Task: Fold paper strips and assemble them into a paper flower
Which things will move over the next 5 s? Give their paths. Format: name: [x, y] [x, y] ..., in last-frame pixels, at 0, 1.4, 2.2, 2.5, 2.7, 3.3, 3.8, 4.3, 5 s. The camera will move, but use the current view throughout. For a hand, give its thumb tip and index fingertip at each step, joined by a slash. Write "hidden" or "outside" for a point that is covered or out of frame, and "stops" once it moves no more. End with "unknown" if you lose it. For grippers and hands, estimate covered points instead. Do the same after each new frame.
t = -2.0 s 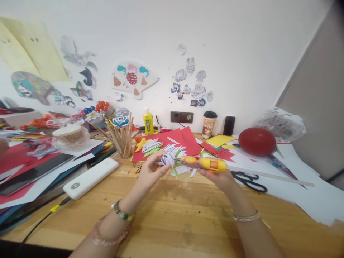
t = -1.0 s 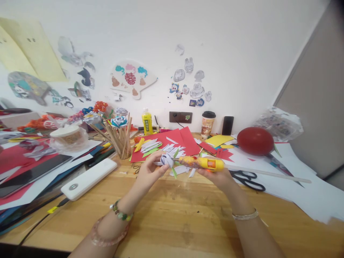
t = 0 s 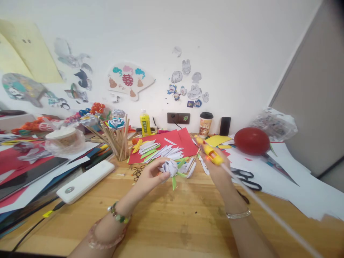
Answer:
white paper flower with green leaves: [170, 168] [175, 181] [175, 183] [176, 185] [176, 185] [175, 182] stops
yellow hot glue gun: [212, 154] [216, 171] stops
left hand: [170, 173]/[172, 164] [173, 185]/[178, 176] [174, 187]/[179, 180] [175, 191]/[182, 180] [175, 190]/[182, 180] [175, 193]/[182, 173] [176, 192]/[178, 180] stops
right hand: [202, 153]/[202, 150] [180, 181]/[174, 171] [178, 183]/[174, 175] [179, 188]/[175, 179] [179, 187]/[174, 179] [180, 182]/[176, 174] stops

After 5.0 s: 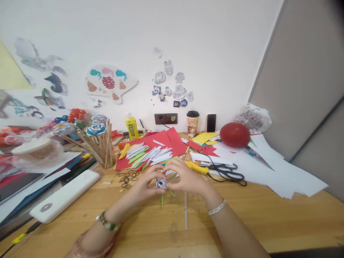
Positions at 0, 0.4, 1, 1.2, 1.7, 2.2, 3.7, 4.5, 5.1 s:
white paper flower with green leaves: [162, 184] [162, 185] [160, 180] [159, 178] [155, 173] [157, 174] [158, 173] [160, 178] [160, 173]
left hand: [166, 192]/[168, 182] [166, 192]/[168, 182] [163, 186]/[165, 176] [163, 183]/[164, 175] [157, 177]/[159, 170] [158, 178]/[160, 171] [160, 176]/[162, 169] [165, 179]/[165, 171] [152, 168]/[152, 162]
right hand: [168, 185]/[163, 178] [168, 186]/[162, 179] [169, 167]/[167, 165] [173, 160]/[174, 165] [190, 149]/[187, 149] [169, 161]/[172, 172] [194, 147]/[195, 151] [166, 163]/[165, 172] [167, 166]/[162, 165]

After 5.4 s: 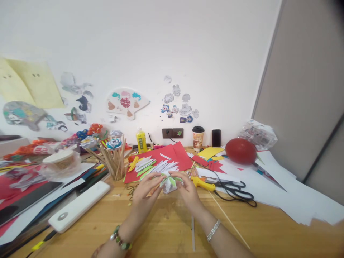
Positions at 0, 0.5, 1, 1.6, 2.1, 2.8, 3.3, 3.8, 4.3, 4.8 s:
white paper flower with green leaves: [169, 184] [170, 193] [169, 195] [170, 191] [169, 191] [172, 207] [173, 206] [174, 204] [174, 205] [171, 201]
left hand: [162, 186]/[166, 178] [167, 185]/[168, 182] [168, 185]/[168, 183] [167, 187]/[167, 185] [165, 187]/[165, 190] [174, 197]/[169, 197] [171, 197]/[170, 198] unknown
right hand: [175, 180]/[170, 176] [175, 180]/[170, 180] [170, 187]/[169, 185] [171, 187]/[169, 186] [170, 187]/[168, 186] [172, 200]/[172, 196] [173, 199]/[176, 196] [173, 196]/[175, 198] [175, 195]/[173, 198] [171, 192]/[166, 192]

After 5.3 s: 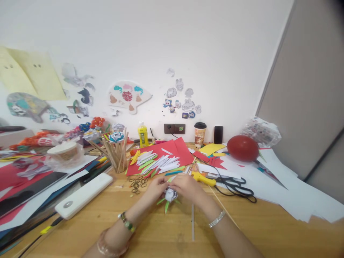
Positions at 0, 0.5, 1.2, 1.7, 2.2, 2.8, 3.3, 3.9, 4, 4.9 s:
white paper flower with green leaves: [170, 195] [168, 192] [166, 191] [167, 188] [167, 187] [166, 194] [166, 196] [166, 194] [165, 188] [165, 184]
left hand: [174, 183]/[168, 186] [171, 180]/[166, 183] [166, 177]/[163, 182] [166, 176]/[163, 181] [166, 176]/[163, 181] [169, 180]/[166, 184] [168, 181]/[166, 186] [167, 178]/[165, 183] [166, 176]/[163, 181] [167, 179]/[166, 182]
right hand: [170, 187]/[169, 188] [169, 188]/[166, 188] [167, 188]/[163, 184] [167, 187]/[164, 185] [166, 187]/[163, 183] [168, 186]/[166, 190] [167, 189]/[169, 198] [168, 187]/[166, 193] [167, 188]/[164, 184] [167, 190]/[166, 175]

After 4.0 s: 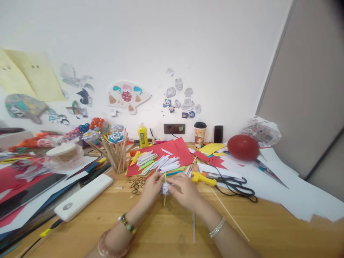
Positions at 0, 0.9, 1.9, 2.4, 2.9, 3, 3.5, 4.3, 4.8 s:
white paper flower with green leaves: [166, 188] [166, 184] [170, 178] [170, 179] [174, 185] [175, 184] [172, 183] [174, 185] [173, 186]
left hand: [166, 176]/[163, 181] [168, 179]/[167, 182] [171, 180]/[175, 176] [174, 180]/[175, 181] [176, 190]/[177, 175] [176, 190]/[178, 175] [174, 187]/[175, 174] [174, 192]/[177, 179] [172, 193]/[177, 179]
right hand: [167, 188]/[165, 184] [168, 190]/[166, 176] [171, 181]/[170, 172] [171, 182]/[169, 176] [176, 179]/[173, 169] [179, 175]/[175, 164] [175, 174]/[172, 171] [176, 175]/[180, 180] [177, 174]/[178, 180]

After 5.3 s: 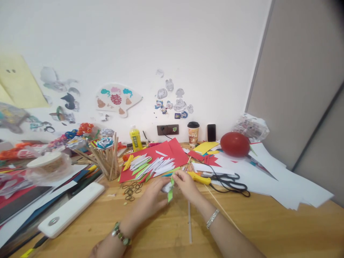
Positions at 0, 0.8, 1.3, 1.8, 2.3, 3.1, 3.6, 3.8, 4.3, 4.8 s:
white paper flower with green leaves: [168, 188] [172, 191] [172, 191] [171, 190] [169, 189] [162, 184] [165, 184] [166, 187] [169, 188] [168, 190]
left hand: [168, 196]/[173, 182] [171, 200]/[174, 185] [170, 198]/[172, 185] [169, 193]/[171, 186] [169, 191]/[170, 181] [161, 177]/[162, 184] [166, 182]/[163, 186] [159, 178]/[161, 181] [168, 184]/[164, 184] [166, 184]/[167, 180]

